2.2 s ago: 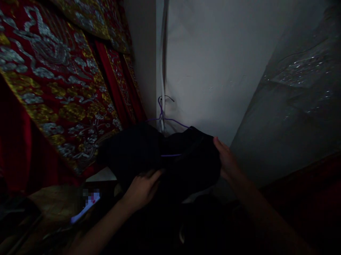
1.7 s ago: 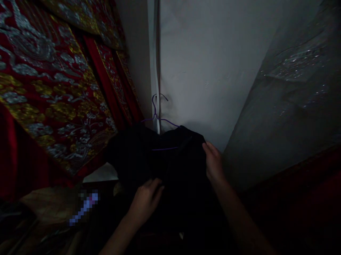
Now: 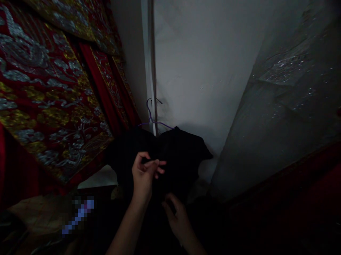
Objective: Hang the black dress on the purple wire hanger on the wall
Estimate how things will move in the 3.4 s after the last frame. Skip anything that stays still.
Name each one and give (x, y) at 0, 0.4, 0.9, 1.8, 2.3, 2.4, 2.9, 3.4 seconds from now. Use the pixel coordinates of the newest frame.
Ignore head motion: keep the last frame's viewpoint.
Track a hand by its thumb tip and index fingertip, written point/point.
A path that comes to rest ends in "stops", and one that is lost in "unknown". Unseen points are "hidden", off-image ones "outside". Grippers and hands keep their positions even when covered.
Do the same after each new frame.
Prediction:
black dress: (160, 188) (161, 187) (160, 205) (171, 204) (171, 219) (169, 221) outside outside
left hand: (161, 159)/(149, 158) (163, 143)/(151, 141) (158, 151)/(152, 149) (146, 152)/(135, 151) (127, 148)/(127, 146) unknown
right hand: (164, 201)/(161, 200) (165, 207)/(163, 209) (166, 157)/(162, 147) (226, 144)/(224, 146) (214, 182)/(212, 182) (210, 183)/(207, 183) (163, 203)/(153, 214) (169, 239)/(167, 205)

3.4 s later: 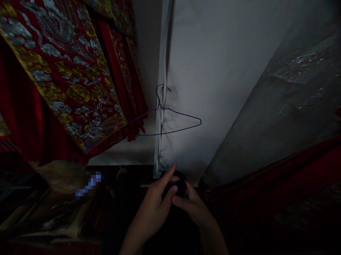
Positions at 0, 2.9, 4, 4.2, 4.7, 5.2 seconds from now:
black dress: (175, 223) (140, 224) (155, 199) stops
purple wire hanger: (160, 119) (160, 119) (166, 122) stops
left hand: (177, 187)/(177, 166) (118, 174)/(123, 169) (123, 142)/(125, 139) (125, 138)/(126, 133) (121, 138)/(121, 135) (127, 137)/(127, 135)
right hand: (171, 199)/(169, 178) (176, 190)/(174, 214) (174, 134)/(176, 139) (174, 136)/(175, 142) (174, 136)/(177, 143) (176, 135)/(179, 142)

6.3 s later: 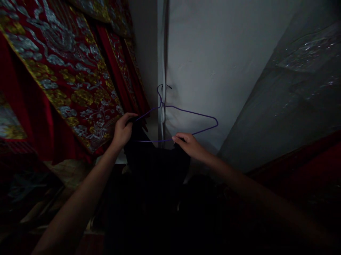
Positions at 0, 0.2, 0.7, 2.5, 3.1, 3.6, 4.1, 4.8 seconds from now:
black dress: (160, 193) (159, 194) (159, 195) (162, 176) (162, 188) (126, 190) (163, 165) (155, 181)
purple wire hanger: (168, 120) (169, 121) (170, 118) (160, 110) (130, 128) (138, 142) (176, 95) (166, 111)
left hand: (132, 124)/(138, 116) (138, 121)/(144, 113) (145, 115)/(149, 112) (127, 123)/(128, 118) (138, 112)/(141, 114) (165, 122)/(170, 123) (129, 141)/(136, 142) (142, 176)/(142, 175)
right hand: (171, 138)/(175, 145) (171, 147)/(175, 144) (178, 169)/(171, 136) (212, 118)/(193, 126) (198, 174)/(179, 158) (159, 150)/(162, 125) (194, 124)/(201, 104) (161, 170)/(160, 166)

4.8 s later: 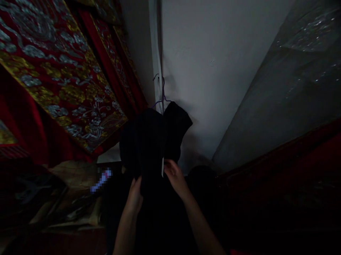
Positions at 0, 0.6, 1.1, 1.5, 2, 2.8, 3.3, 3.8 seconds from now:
black dress: (157, 177) (164, 182) (158, 185) (158, 186) (160, 181) (161, 182) (163, 181) (166, 179)
left hand: (143, 173)/(144, 172) (150, 178)/(151, 181) (135, 173)/(141, 174) (137, 179)/(130, 177) (161, 180)/(163, 182) (161, 180)/(161, 182) (166, 174)/(166, 176) (172, 178)/(170, 183)
right hand: (162, 166)/(162, 162) (187, 146)/(189, 147) (170, 166)/(172, 178) (162, 180)/(162, 183) (160, 180)/(164, 160) (163, 178)/(165, 184) (165, 174)/(167, 178) (168, 136)/(173, 138)

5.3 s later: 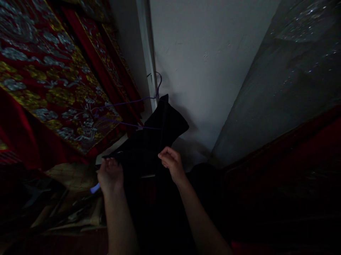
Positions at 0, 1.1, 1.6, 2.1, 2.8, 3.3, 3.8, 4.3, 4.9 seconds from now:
black dress: (155, 177) (159, 196) (162, 190) (159, 194) (162, 183) (159, 184) (161, 183) (165, 186) (173, 174)
purple wire hanger: (141, 112) (141, 112) (141, 112) (141, 112) (141, 112) (165, 110) (166, 110) (169, 109) (159, 104)
left hand: (104, 154)/(107, 160) (145, 150)/(147, 137) (149, 184)/(150, 179) (147, 190)/(146, 182) (126, 146)/(124, 142) (121, 139)/(124, 131) (121, 119)/(120, 112) (145, 113)/(146, 114) (131, 111)/(133, 108)
right hand: (159, 155)/(162, 159) (161, 157)/(163, 162) (177, 127)/(172, 127) (168, 126)/(169, 130) (186, 125)/(185, 129) (183, 126)/(187, 131) (180, 126)/(187, 132) (184, 130)/(179, 132) (207, 117)/(205, 120)

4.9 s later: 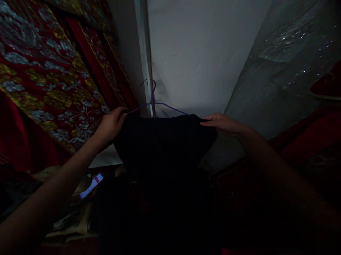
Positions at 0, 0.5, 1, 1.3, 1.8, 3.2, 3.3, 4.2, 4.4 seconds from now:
black dress: (165, 177) (161, 173) (164, 173) (173, 166) (134, 200) (154, 174) (154, 173) (153, 178) (153, 179)
purple wire hanger: (155, 109) (152, 107) (154, 108) (171, 90) hidden (149, 110) stops
left hand: (127, 115)/(129, 112) (132, 111)/(135, 109) (130, 116)/(131, 117) (135, 103)/(138, 103) unknown

